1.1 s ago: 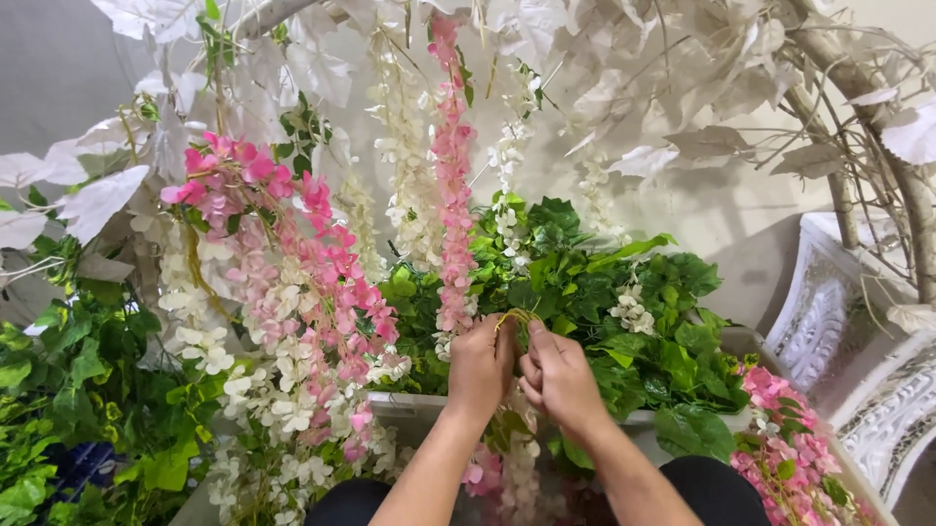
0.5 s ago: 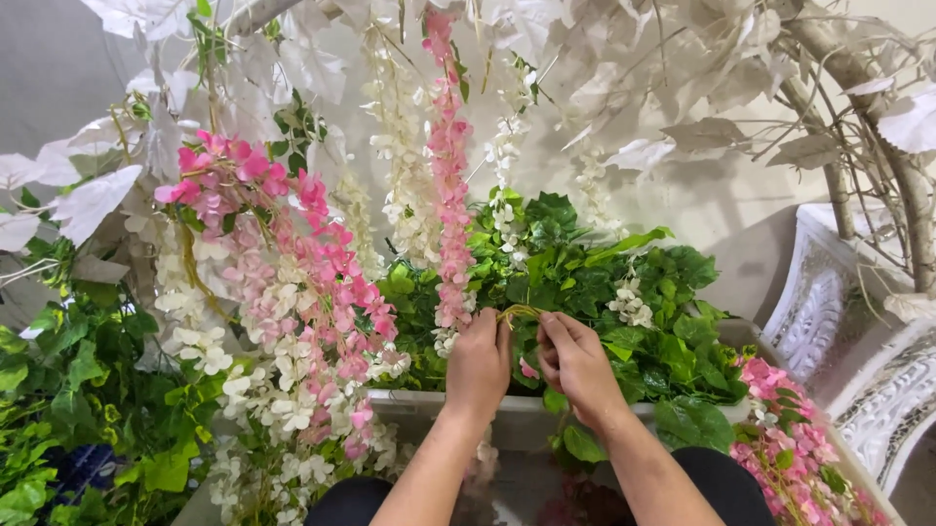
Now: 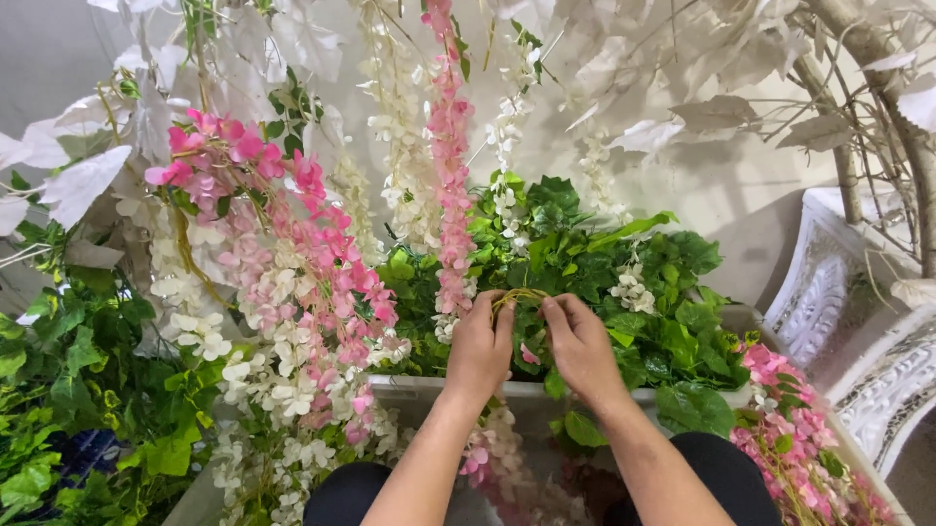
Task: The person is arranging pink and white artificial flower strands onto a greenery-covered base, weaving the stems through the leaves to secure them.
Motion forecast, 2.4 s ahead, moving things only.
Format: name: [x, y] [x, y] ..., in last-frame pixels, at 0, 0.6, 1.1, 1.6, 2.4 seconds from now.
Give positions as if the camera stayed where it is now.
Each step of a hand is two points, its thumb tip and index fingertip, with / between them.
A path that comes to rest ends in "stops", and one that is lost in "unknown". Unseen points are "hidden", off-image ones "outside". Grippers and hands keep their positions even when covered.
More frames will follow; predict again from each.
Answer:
pink and white flower strand bunch with yellow-green stems: [502, 431] [523, 403] [529, 405] [557, 383] [517, 410]
left hand: [505, 301]/[509, 300] [525, 323]/[535, 321] [527, 314]/[549, 327] [513, 311]/[517, 307] [508, 300]/[516, 308]
right hand: [551, 301]/[539, 322] [565, 306]/[568, 326] [567, 296]/[565, 303] [555, 290]/[550, 306] [544, 298]/[531, 314]

